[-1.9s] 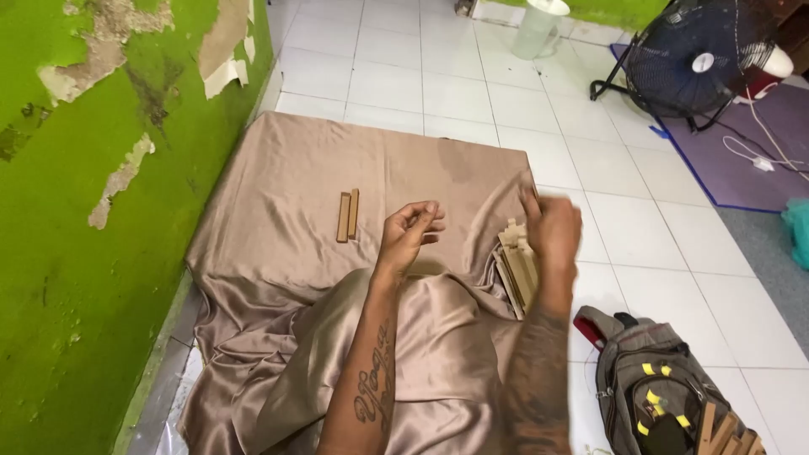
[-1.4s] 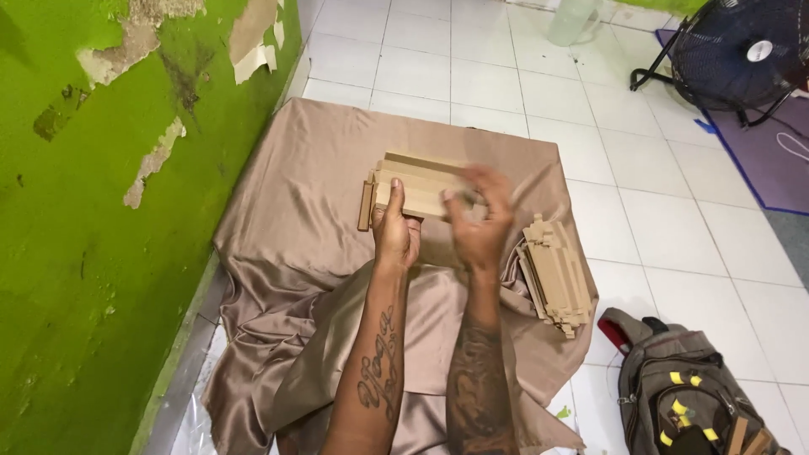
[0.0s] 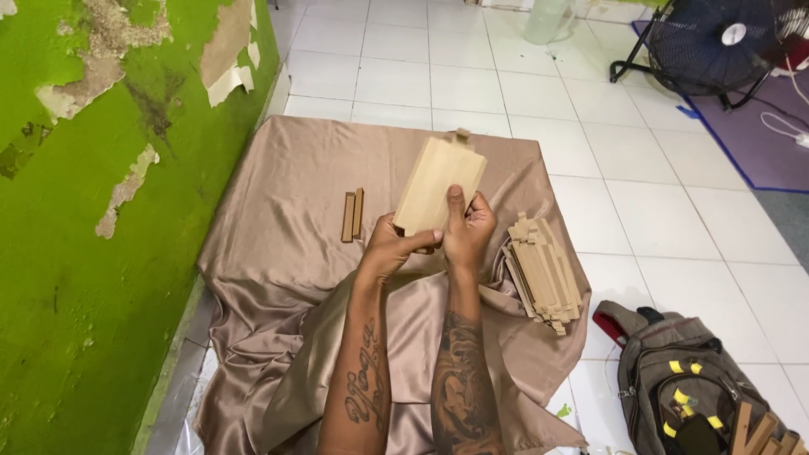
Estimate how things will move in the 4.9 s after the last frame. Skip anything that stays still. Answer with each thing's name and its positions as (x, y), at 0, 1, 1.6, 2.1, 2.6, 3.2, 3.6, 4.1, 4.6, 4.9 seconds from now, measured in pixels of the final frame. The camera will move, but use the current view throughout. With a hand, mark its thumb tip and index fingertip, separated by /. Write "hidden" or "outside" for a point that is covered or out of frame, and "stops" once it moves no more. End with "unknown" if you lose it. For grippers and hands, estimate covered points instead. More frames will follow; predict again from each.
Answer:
brown cardboard box blank: (439, 188) (465, 189) (449, 192) (448, 198) (421, 235) (421, 247) (421, 250) (421, 254) (420, 253) (417, 248)
left hand: (445, 236)/(435, 224) (447, 231)/(438, 227) (433, 217)/(428, 231) (440, 224)/(434, 225) (415, 202)/(418, 217) (430, 211)/(427, 216) (415, 206)/(418, 194) (410, 207)/(409, 199) (409, 203)/(409, 202) (408, 200)/(409, 200)
right hand: (460, 189)/(455, 202) (483, 198)/(477, 207) (473, 187)/(488, 185) (479, 191)/(458, 201) (435, 193)/(432, 209) (438, 193)/(437, 195) (443, 189)/(449, 180) (434, 192)/(433, 200) (429, 205)/(452, 175) (430, 202)/(429, 207)

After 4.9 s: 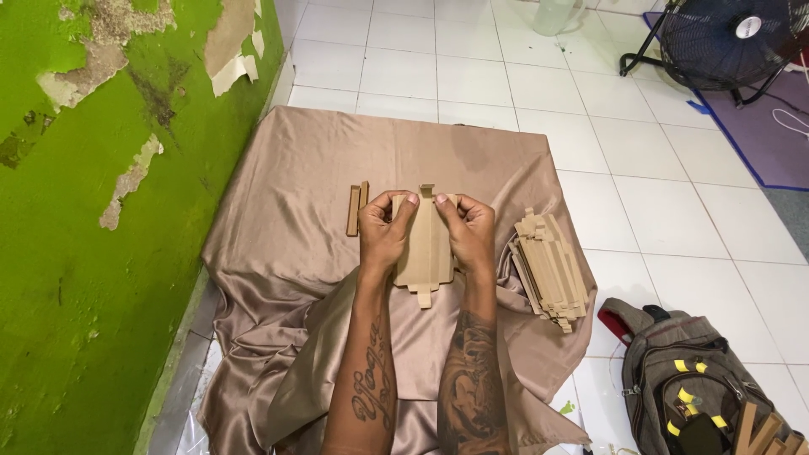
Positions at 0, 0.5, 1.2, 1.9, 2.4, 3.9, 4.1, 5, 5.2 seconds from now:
brown cardboard box blank: (425, 243) (426, 243) (394, 175) (396, 174) (401, 175) (404, 180) (407, 188) (412, 208) (413, 208)
left hand: (416, 193)/(418, 193) (417, 192)/(418, 195) (402, 187)/(391, 181) (415, 191)/(405, 188) (418, 191)/(409, 190) (404, 182)/(402, 184) (411, 190)/(407, 190) (408, 191)/(414, 199) (413, 191)/(416, 200)
right hand: (438, 195)/(437, 201) (434, 193)/(433, 198) (437, 207)/(441, 180) (432, 204)/(451, 174) (437, 197)/(462, 172) (445, 192)/(444, 193) (453, 188)/(457, 181) (434, 197)/(436, 192) (430, 202)/(433, 190)

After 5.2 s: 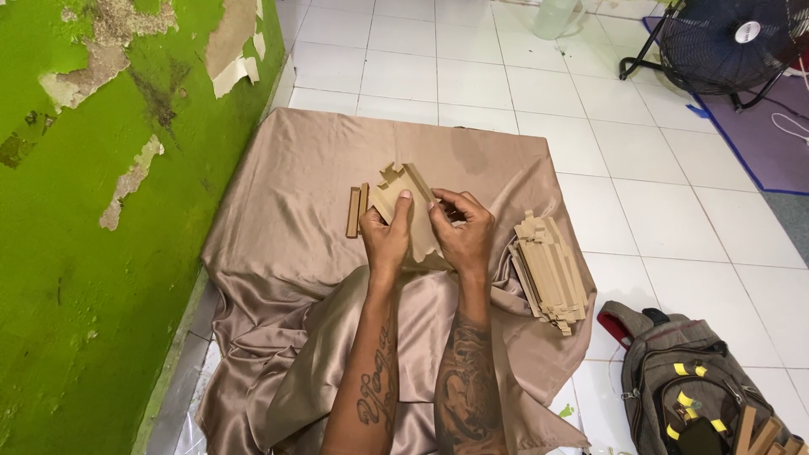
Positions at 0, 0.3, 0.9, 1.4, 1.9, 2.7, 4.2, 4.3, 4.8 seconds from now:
brown cardboard box blank: (412, 212) (413, 216) (404, 229) (405, 229) (406, 228) (399, 222) (398, 233) stops
left hand: (412, 195)/(415, 204) (415, 197)/(414, 201) (381, 187)/(390, 201) (396, 192)/(393, 198) (404, 190)/(389, 191) (409, 198)/(401, 189) (388, 185)/(384, 188) (387, 189)/(383, 192) (371, 186)/(372, 194)
right hand: (429, 206)/(431, 194) (429, 203)/(430, 198) (412, 217)/(411, 210) (421, 206)/(422, 197) (417, 213)/(419, 218) (406, 228)/(418, 209) (411, 239)/(417, 238) (411, 245)/(416, 241) (410, 246)/(415, 249)

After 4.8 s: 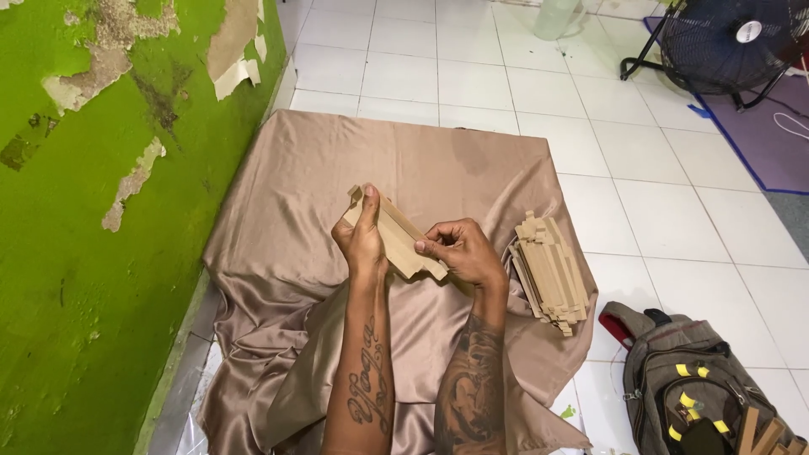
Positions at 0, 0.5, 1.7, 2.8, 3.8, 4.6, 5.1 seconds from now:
brown cardboard box blank: (394, 235) (411, 211) (406, 215) (397, 200) (449, 223) (430, 197) (439, 205)
left hand: (372, 186)/(373, 194) (412, 201)/(407, 197) (409, 191)/(409, 197) (398, 187)/(396, 187) (463, 240)/(449, 246) (443, 215)/(435, 220) (442, 214)/(437, 234)
right hand: (411, 245)/(416, 248) (420, 214)/(430, 200) (416, 216)/(419, 210) (422, 212)/(428, 238) (467, 188)/(462, 200) (454, 191)/(462, 187) (454, 190)/(465, 184)

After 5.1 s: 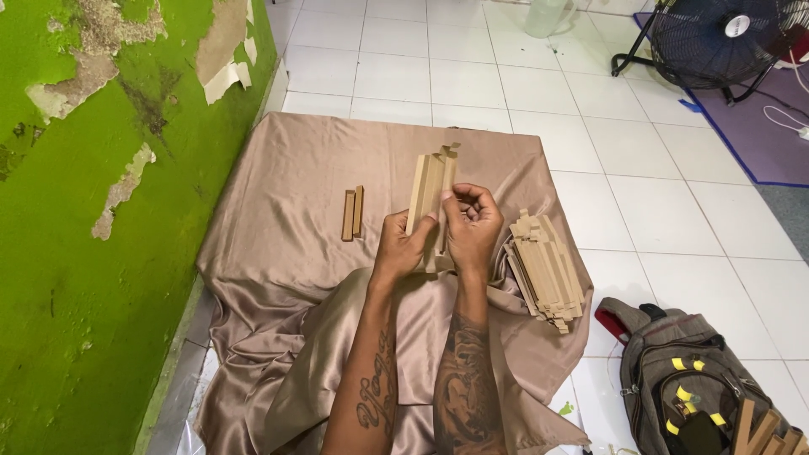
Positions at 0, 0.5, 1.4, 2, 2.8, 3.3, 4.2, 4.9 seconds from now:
brown cardboard box blank: (432, 206) (413, 178) (422, 196) (419, 198) (398, 190) stops
left hand: (435, 216)/(431, 236) (398, 204)/(414, 205) (402, 207)/(416, 198) (401, 195)/(413, 193) (364, 189)/(369, 192) (364, 188)/(371, 189) (382, 192)/(380, 200) (370, 187)/(376, 196)
right hand: (447, 192)/(457, 185) (421, 206)/(436, 192) (444, 196)/(451, 195) (433, 201)/(443, 199) (419, 198)/(425, 205) (428, 193)/(453, 183) (422, 192)/(422, 206) (427, 189)/(427, 207)

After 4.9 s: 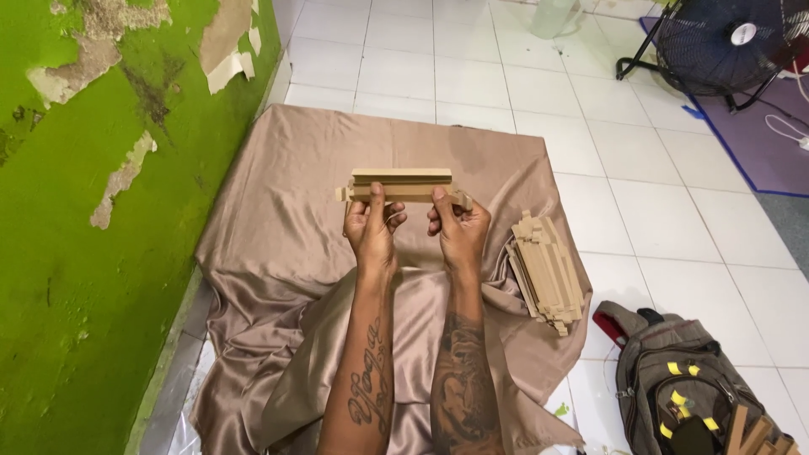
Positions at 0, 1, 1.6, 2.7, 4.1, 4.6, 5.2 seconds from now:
brown cardboard box blank: (402, 185) (401, 185) (397, 186) (397, 182) (392, 175) (398, 179) (384, 184)
left hand: (377, 183)/(382, 192) (394, 193)/(393, 195) (375, 183)/(384, 201) (370, 192)/(382, 193) (365, 190)/(363, 184) (377, 182)/(372, 170) (366, 185)/(366, 186)
right hand: (435, 187)/(433, 205) (434, 189)/(423, 200) (444, 187)/(429, 192) (431, 190)/(419, 199) (433, 189)/(431, 195) (431, 188)/(427, 197) (410, 196)/(438, 185)

